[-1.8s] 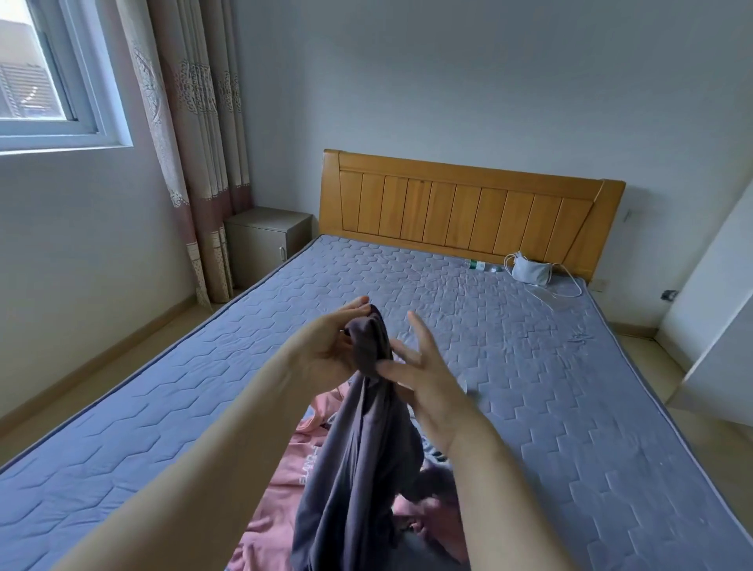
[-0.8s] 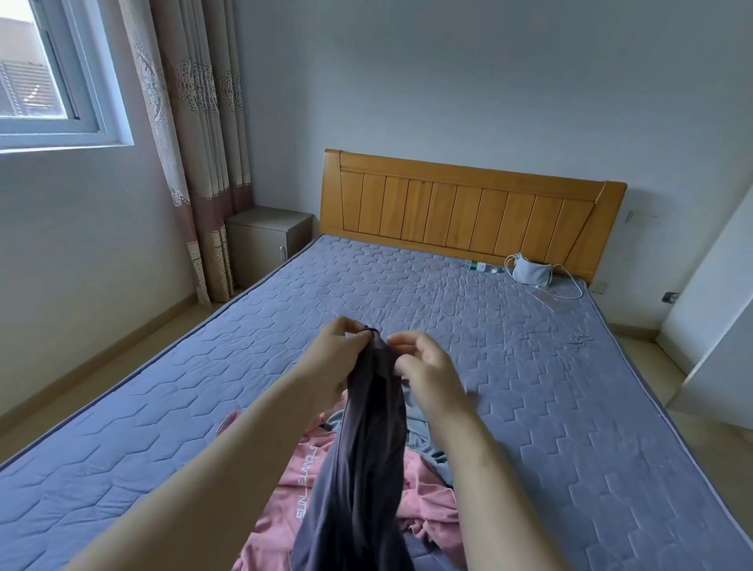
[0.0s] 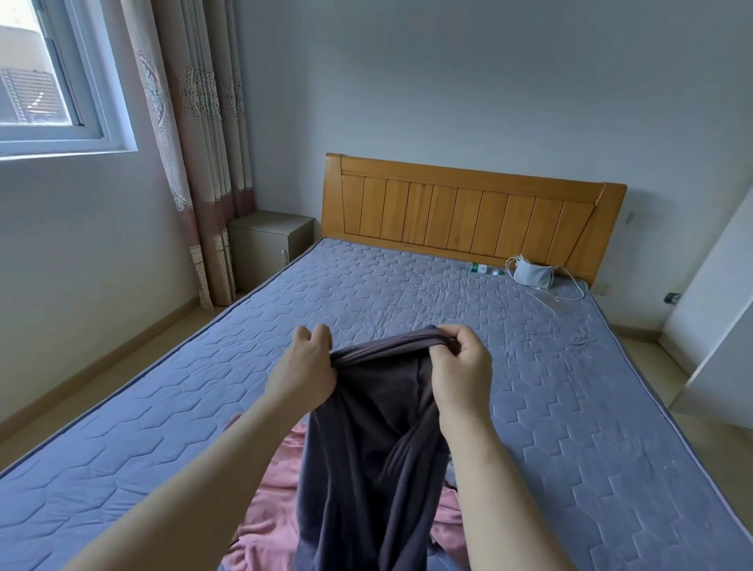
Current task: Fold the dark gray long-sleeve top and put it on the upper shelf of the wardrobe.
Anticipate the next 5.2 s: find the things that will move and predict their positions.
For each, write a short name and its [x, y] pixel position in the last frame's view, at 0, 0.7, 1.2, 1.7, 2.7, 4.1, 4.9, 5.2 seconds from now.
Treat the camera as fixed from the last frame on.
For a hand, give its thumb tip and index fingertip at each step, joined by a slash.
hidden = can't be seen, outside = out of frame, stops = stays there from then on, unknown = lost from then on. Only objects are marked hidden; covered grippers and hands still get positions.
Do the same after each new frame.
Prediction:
dark gray long-sleeve top: [374, 453] [395, 438] [425, 489] outside outside outside outside outside
left hand: [318, 361]/[324, 347] [307, 293]/[313, 280] [350, 309]/[373, 311] [427, 319]/[446, 340] [679, 424]/[688, 415] [690, 433]/[698, 420] outside/[532, 564] outside/[529, 570]
right hand: [431, 339]/[426, 334] [516, 345]/[509, 325] [597, 371]/[544, 367] outside outside outside outside outside

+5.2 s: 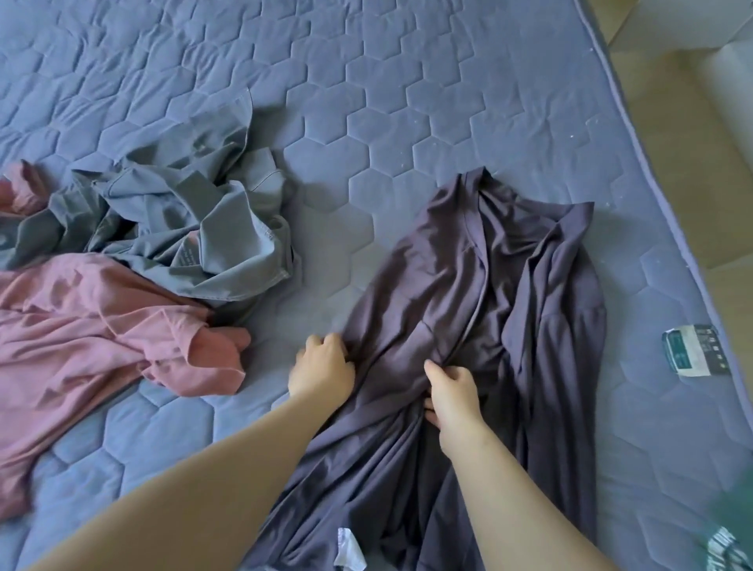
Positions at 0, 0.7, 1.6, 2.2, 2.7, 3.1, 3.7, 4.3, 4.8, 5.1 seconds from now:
dark gray long-sleeve top: [476, 359] [444, 328] [439, 313] [430, 324] [439, 327] [447, 342] [443, 365] [414, 374] [412, 366] [426, 359]
left hand: [349, 362]/[339, 356] [289, 205]/[284, 198] [270, 279]/[264, 246] [208, 195]/[216, 190] [289, 298]/[289, 283] [278, 443]/[271, 436] [287, 519]/[282, 478] [134, 397]/[135, 397] [283, 523]/[292, 503] [236, 397]/[248, 376]
right hand: [425, 362]/[424, 371] [435, 316]/[436, 325] [375, 328]/[374, 335] [387, 353]/[376, 349] [378, 371]/[382, 386] [407, 389]/[399, 382] [349, 472]/[358, 482] [315, 485]/[292, 494] [332, 417]/[308, 445] [354, 421]/[346, 420]

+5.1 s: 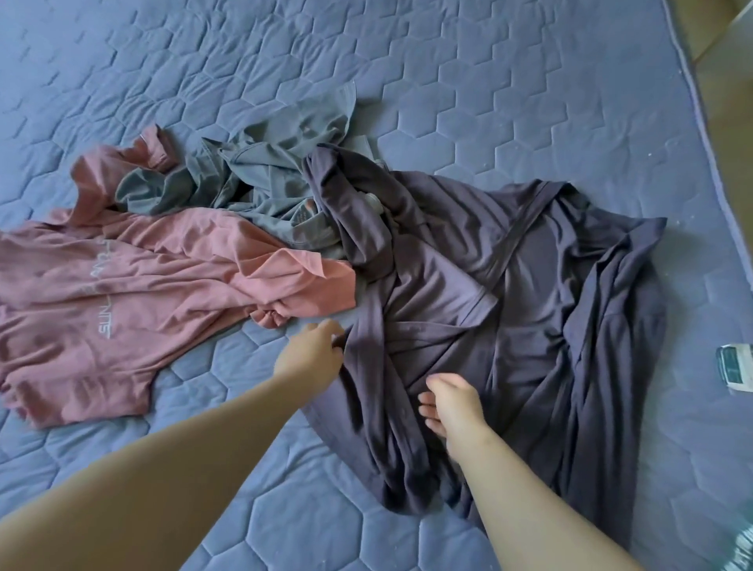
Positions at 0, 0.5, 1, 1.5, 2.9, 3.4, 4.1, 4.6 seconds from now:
dark gray long-sleeve top: [500, 336] [487, 316] [503, 330] [513, 348] [520, 370] [496, 305] [496, 316] [505, 334]
left hand: [332, 344]/[338, 330] [319, 390]/[308, 392] [378, 405]/[354, 360] [398, 431]/[380, 430] [404, 269]/[430, 237] [347, 171]/[355, 164] [344, 168]/[332, 149] [375, 315]/[371, 297]
right hand: [428, 380]/[421, 378] [486, 311]/[469, 329] [465, 409]/[493, 404] [530, 476]/[510, 472] [514, 303]/[520, 300] [538, 177]/[542, 183] [511, 253]/[511, 258] [473, 368]/[477, 365]

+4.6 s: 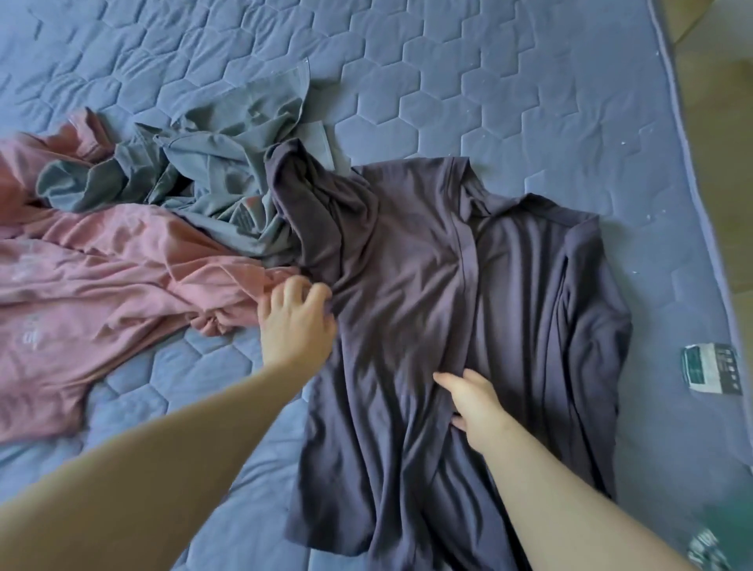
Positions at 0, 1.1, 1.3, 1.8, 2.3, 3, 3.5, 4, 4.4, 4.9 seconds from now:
dark gray long-sleeve top: [465, 341] [455, 366] [453, 372] [451, 373] [445, 376] [494, 389] [471, 375] [495, 371] [495, 361] [493, 349]
left hand: [325, 324]/[321, 303] [250, 511]/[270, 485] [229, 521]/[248, 501] [248, 494]/[248, 474] [409, 501]/[413, 476] [575, 334]/[567, 336] [485, 310]/[499, 307] [537, 281]/[536, 275] [561, 289]/[535, 292] [552, 260]/[560, 256]
right hand: [432, 377]/[438, 373] [403, 510]/[406, 502] [401, 546]/[407, 539] [425, 550]/[423, 552] [552, 460]/[545, 447] [561, 387]/[574, 392] [619, 390]/[611, 388] outside [602, 333]/[602, 337] [581, 370]/[584, 357]

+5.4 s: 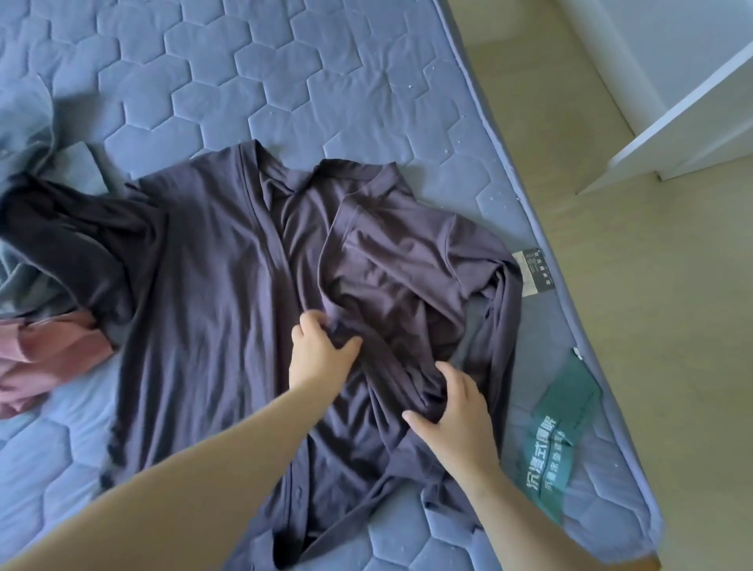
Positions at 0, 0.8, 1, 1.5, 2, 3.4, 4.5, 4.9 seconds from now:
dark gray long-sleeve top: [300, 336] [303, 382] [300, 421] [305, 385] [311, 374] [292, 359] [285, 376] [284, 383]
left hand: [356, 337]/[328, 321] outside/[418, 568] [387, 500]/[397, 509] [400, 515]/[404, 495] [280, 458]/[278, 452] [295, 422]/[282, 414] [282, 545]/[265, 561] [283, 540]/[269, 551]
right hand: [405, 409]/[434, 362] [557, 432]/[544, 419] [471, 445]/[467, 458] [377, 556]/[409, 473] [465, 559]/[445, 549] [395, 478]/[400, 479] outside outside

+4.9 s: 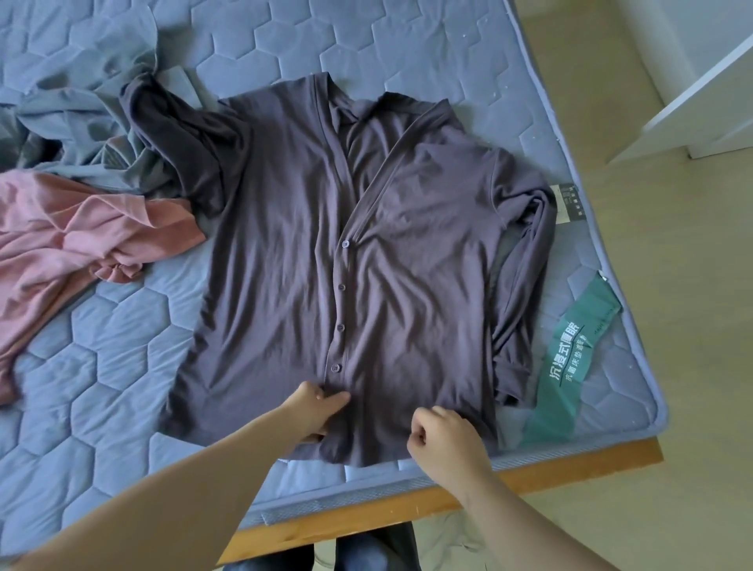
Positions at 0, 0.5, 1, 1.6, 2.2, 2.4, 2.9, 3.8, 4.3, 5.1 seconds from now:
dark gray long-sleeve top: [351, 268] [352, 263] [357, 259] [406, 202] [468, 107] [488, 79] [454, 105] [479, 103] [420, 172] [385, 195]
left hand: [343, 394]/[331, 402] [345, 363]/[321, 349] [432, 310]/[416, 293] [527, 181]/[533, 183] [620, 122]/[648, 116] [663, 93]/[697, 97] [639, 106]/[644, 114] outside [608, 194]/[636, 192] [528, 243]/[536, 210]
right hand: [415, 429]/[414, 434] [464, 379]/[456, 384] [506, 327]/[508, 329] outside outside outside outside outside [728, 235]/[722, 217] [650, 196]/[634, 193]

